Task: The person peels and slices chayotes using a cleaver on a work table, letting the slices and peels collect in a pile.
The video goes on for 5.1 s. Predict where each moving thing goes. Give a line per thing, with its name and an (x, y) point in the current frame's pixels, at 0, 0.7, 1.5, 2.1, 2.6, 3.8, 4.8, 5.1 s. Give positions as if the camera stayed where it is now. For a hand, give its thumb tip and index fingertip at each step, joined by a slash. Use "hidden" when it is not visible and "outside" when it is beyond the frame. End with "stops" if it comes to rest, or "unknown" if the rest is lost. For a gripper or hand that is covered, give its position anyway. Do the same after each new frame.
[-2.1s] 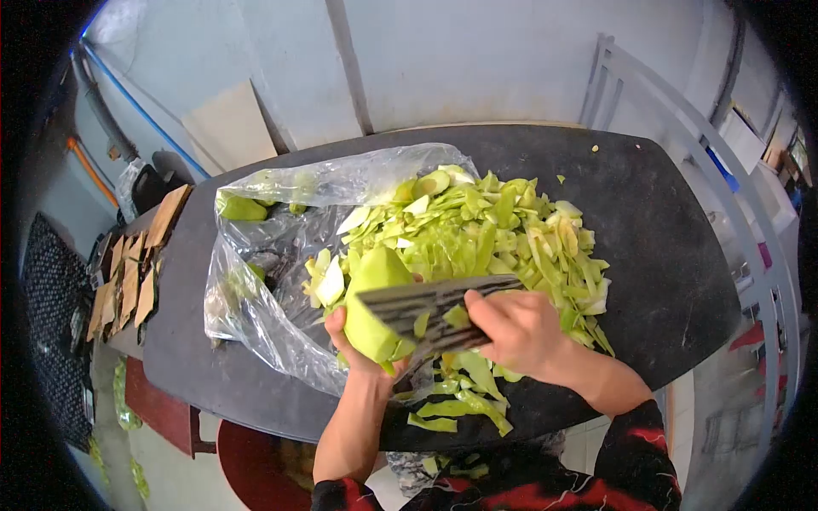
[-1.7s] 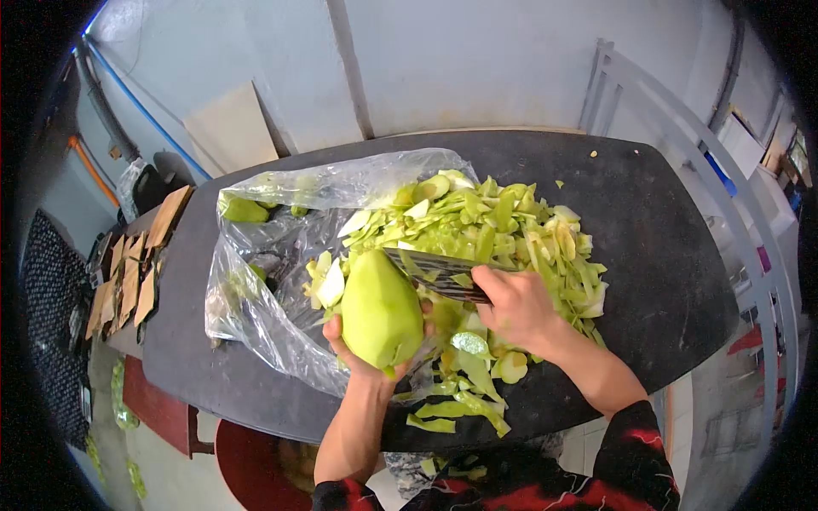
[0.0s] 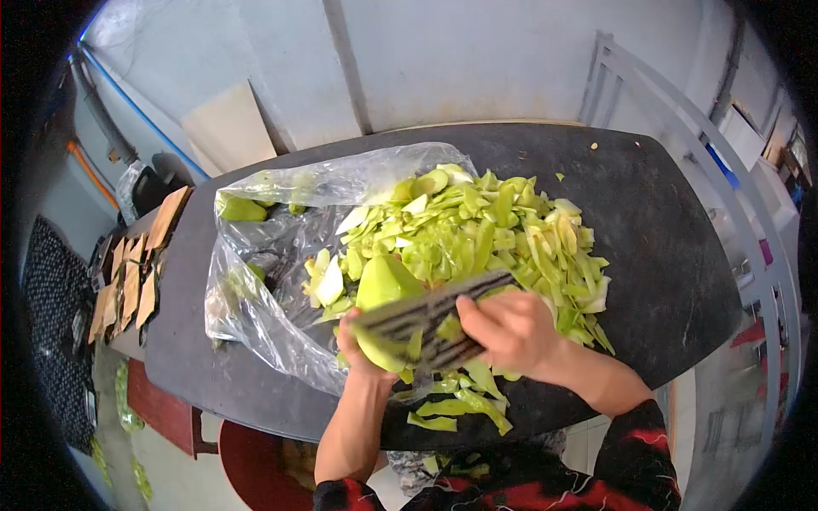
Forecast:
green chayote: (387, 310) (395, 323) (398, 324) (375, 306) (387, 300) (397, 319) (378, 299) (379, 302)
striped steel cleaver: (435, 323) (446, 274) (439, 308) (439, 294) (422, 338) (447, 283) (413, 338) (412, 342)
left hand: (350, 311)/(388, 263) (346, 327)/(409, 281) (352, 318)/(392, 267) (324, 287)/(368, 261) (347, 293)/(394, 270) (361, 322)/(401, 272) (329, 298)/(388, 275) (332, 299)/(391, 276)
right hand: (476, 323)/(464, 304) (482, 293)/(483, 284) (479, 313)/(471, 298) (479, 304)/(473, 285) (458, 328)/(452, 323) (481, 299)/(476, 282) (452, 328)/(442, 321) (447, 332)/(438, 327)

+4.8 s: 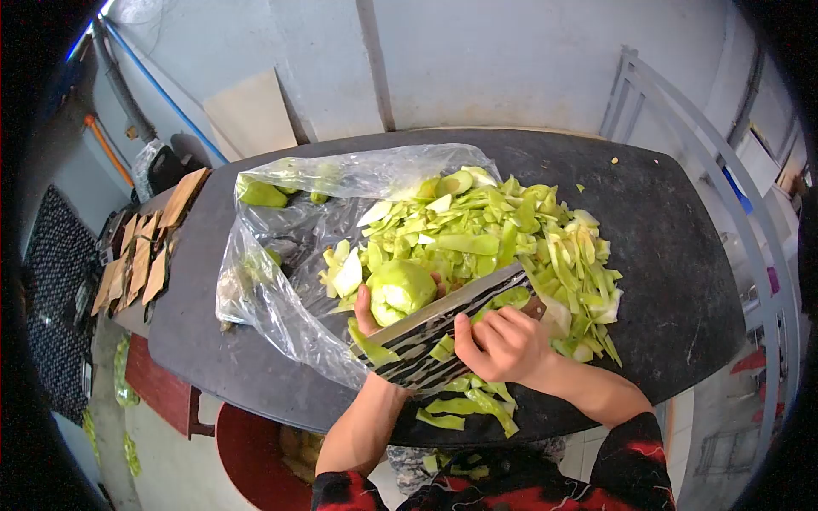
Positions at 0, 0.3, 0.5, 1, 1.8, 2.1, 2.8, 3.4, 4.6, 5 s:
green chayote: (401, 293) (402, 295) (401, 295) (395, 293) (401, 293) (405, 308) (405, 310) (407, 316) (393, 286) (404, 291)
striped steel cleaver: (435, 333) (433, 337) (431, 338) (441, 321) (438, 334) (463, 280) (455, 297) (462, 287) (443, 323) (434, 337)
left hand: (353, 287)/(412, 270) (355, 289)/(415, 271) (354, 288)/(414, 271) (347, 289)/(405, 271) (352, 297)/(407, 269) (361, 310)/(401, 259) (368, 307)/(403, 264) (359, 318)/(403, 266) (347, 286)/(397, 264) (360, 293)/(411, 269)
right hand: (473, 326)/(464, 318) (468, 330)/(460, 324) (465, 333)/(460, 327) (476, 315)/(473, 309) (479, 331)/(475, 315) (497, 300)/(494, 283) (490, 313)/(486, 296) (494, 309)/(493, 288) (485, 319)/(478, 307) (472, 331)/(468, 322)

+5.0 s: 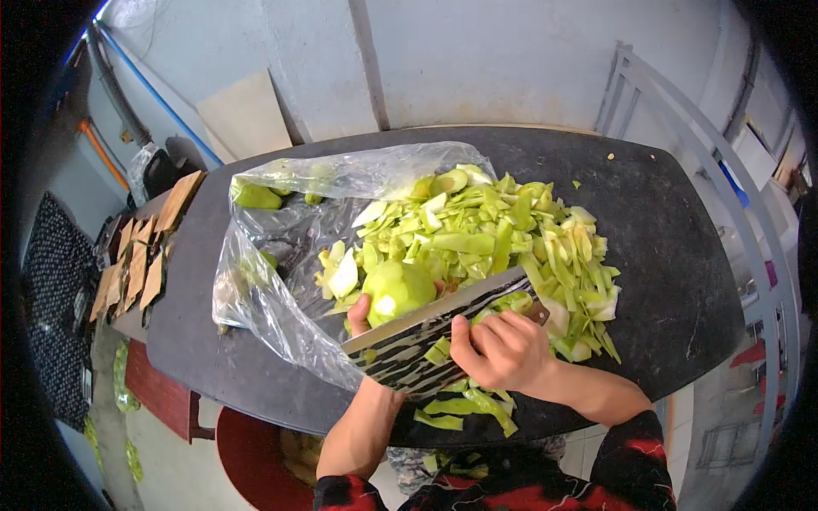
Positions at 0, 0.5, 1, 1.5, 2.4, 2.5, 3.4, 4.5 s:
green chayote: (399, 293) (393, 293) (394, 297) (403, 323) (384, 291) (388, 292) (378, 309) (381, 289)
striped steel cleaver: (429, 339) (437, 337) (443, 331) (462, 271) (434, 327) (431, 332) (449, 321) (442, 317)
left hand: (354, 295)/(405, 270) (355, 303)/(389, 261) (359, 324)/(398, 256) (363, 338)/(414, 275) (340, 292)/(393, 263) (342, 295)/(392, 265) (336, 310)/(383, 259) (332, 287)/(384, 261)
right hand: (468, 332)/(464, 323) (481, 335)/(474, 321) (492, 335)/(482, 319) (500, 289)/(498, 279) (471, 322)/(468, 315) (470, 327)/(465, 319) (491, 324)/(483, 306) (481, 311)/(474, 300)

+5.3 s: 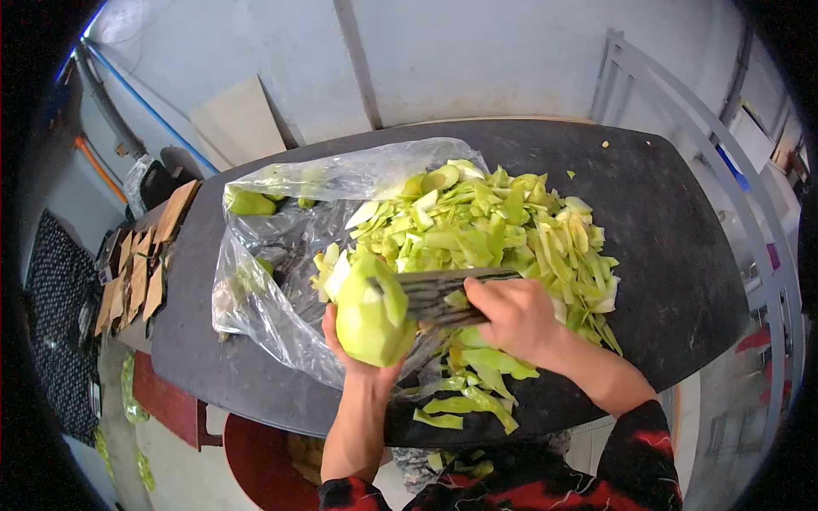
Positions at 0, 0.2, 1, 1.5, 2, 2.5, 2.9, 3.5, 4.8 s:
green chayote: (373, 314) (375, 318) (378, 323) (363, 278) (396, 249) (401, 266) (408, 271) (419, 274) (428, 295)
striped steel cleaver: (445, 296) (446, 294) (449, 273) (447, 270) (447, 280) (443, 281) (444, 273) (465, 317) (466, 289)
left hand: (314, 306)/(361, 261) (314, 310)/(372, 263) (321, 304)/(389, 273) (305, 282)/(351, 247) (349, 234)/(395, 217) (359, 247)/(402, 238) (364, 248)/(408, 238) (370, 256)/(416, 241) (392, 258)/(405, 256)
right hand: (480, 311)/(471, 290) (484, 314)/(476, 290) (488, 299)/(490, 283) (483, 308)/(492, 293) (474, 314)/(483, 311) (455, 318)/(469, 319) (454, 310)/(467, 311) (467, 352)/(470, 338) (454, 330)/(473, 329)

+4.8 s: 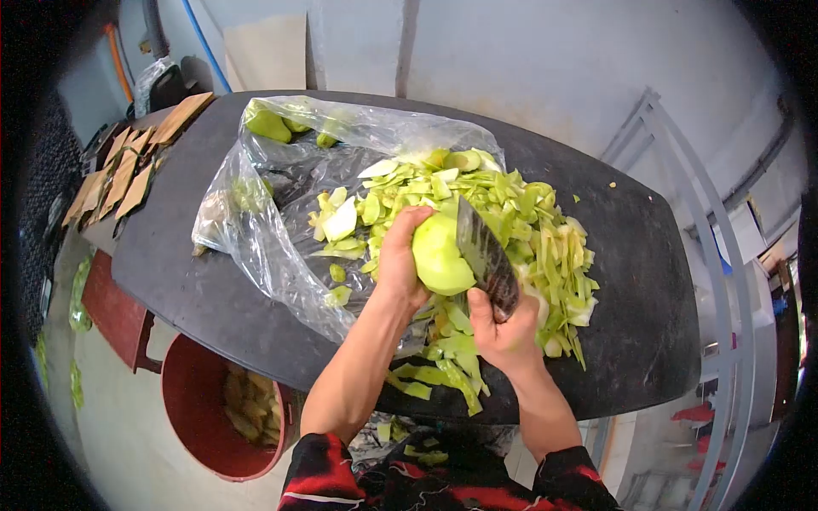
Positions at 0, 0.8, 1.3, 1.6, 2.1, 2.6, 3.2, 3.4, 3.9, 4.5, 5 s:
green chayote: (444, 254) (468, 261) (471, 260) (472, 270) (473, 261) (474, 265) (480, 267) (477, 263) (476, 266) (483, 270) (480, 262)
striped steel cleaver: (486, 255) (531, 242) (524, 242) (516, 247) (521, 241) (514, 244) (514, 249) (512, 245) (509, 249) (513, 246) (518, 240)
left hand: (421, 209)/(431, 212) (471, 260)/(468, 222) (476, 252)/(474, 221) (479, 262)/(474, 228) (477, 250)/(472, 222) (478, 249)/(471, 226) (477, 253)/(470, 223) (474, 252)/(470, 220) (473, 253)/(466, 222) (486, 288)/(478, 224) (484, 272)/(478, 220)
right hand: (467, 291)/(480, 296) (482, 309)/(501, 265) (466, 310)/(495, 257) (474, 322)/(491, 269) (466, 308)/(484, 279) (477, 305)/(488, 284) (471, 310)/(484, 278) (468, 311)/(489, 276) (457, 313)/(477, 280) (478, 314)/(489, 285) (461, 318)/(487, 261)

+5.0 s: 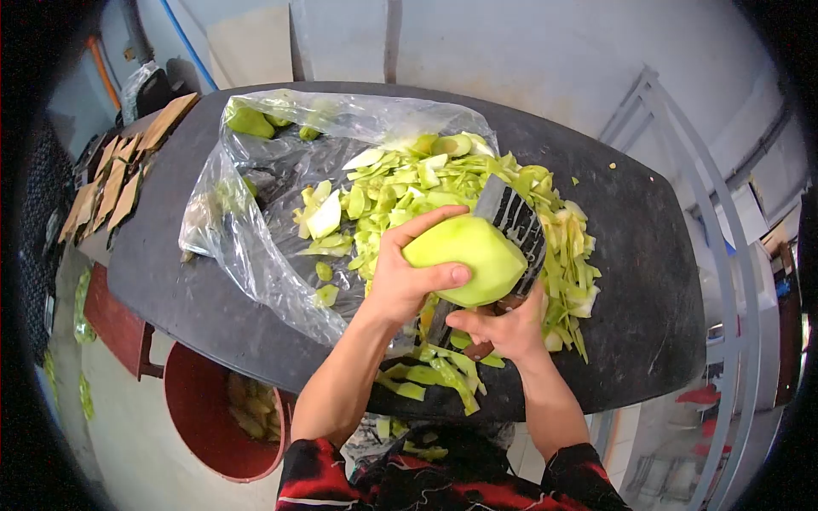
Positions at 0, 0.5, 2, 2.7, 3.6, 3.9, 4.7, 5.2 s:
green chayote: (467, 259) (470, 261) (474, 283) (461, 290) (465, 269) (461, 271) (458, 280) (441, 257)
striped steel cleaver: (510, 233) (514, 234) (509, 251) (487, 258) (498, 243) (440, 309) (465, 299) (450, 264)
left hand: (470, 272)/(464, 212) (472, 269)/(457, 209) (472, 290)/(464, 229) (461, 298)/(472, 239) (447, 245)/(448, 214) (429, 266)/(438, 187) (479, 334)/(417, 191) (452, 280)/(410, 194)
right hand: (449, 319)/(476, 256) (456, 311)/(472, 277) (474, 331)/(487, 291) (458, 346)/(474, 280) (456, 320)/(472, 276) (463, 319)/(492, 314) (458, 324)/(486, 286) (450, 326)/(478, 301)

